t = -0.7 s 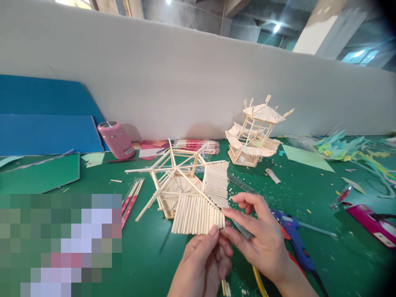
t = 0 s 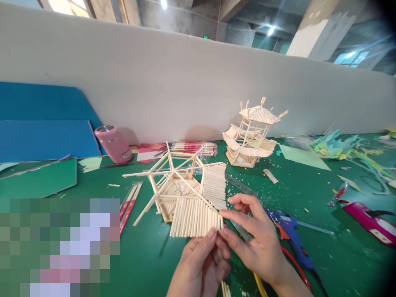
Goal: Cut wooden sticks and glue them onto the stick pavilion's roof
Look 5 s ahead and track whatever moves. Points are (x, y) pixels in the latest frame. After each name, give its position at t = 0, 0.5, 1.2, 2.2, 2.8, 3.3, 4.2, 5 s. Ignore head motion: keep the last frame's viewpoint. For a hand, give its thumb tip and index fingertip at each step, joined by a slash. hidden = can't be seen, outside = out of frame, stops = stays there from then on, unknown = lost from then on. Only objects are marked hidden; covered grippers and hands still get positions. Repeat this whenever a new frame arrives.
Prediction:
scissors with red and yellow handles: (249, 239) (249, 239) (249, 239) (261, 255) (261, 257) outside outside outside
short wooden stick: hidden hidden hidden (206, 256) (206, 267) (207, 268) (207, 274) hidden
left hand: (221, 235)/(226, 244) (222, 232)/(226, 240) (221, 232)/(227, 245) (210, 258)/(211, 267) (206, 272)/(204, 287) (209, 271)/(211, 286) (211, 287)/(214, 290) (206, 277)/(212, 282)
right hand: (228, 227)/(221, 215) (225, 229)/(221, 215) (226, 228)/(221, 215) (281, 263)/(276, 248) (277, 278)/(275, 259) outside/(258, 284) outside outside

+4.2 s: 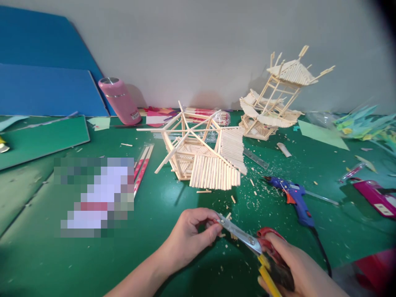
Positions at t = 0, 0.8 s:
scissors with red and yellow handles: (260, 251) (252, 252)
left hand: (223, 227)/(225, 230) (220, 220)/(226, 224)
right hand: (264, 275)/(259, 251) (257, 280)/(245, 247)

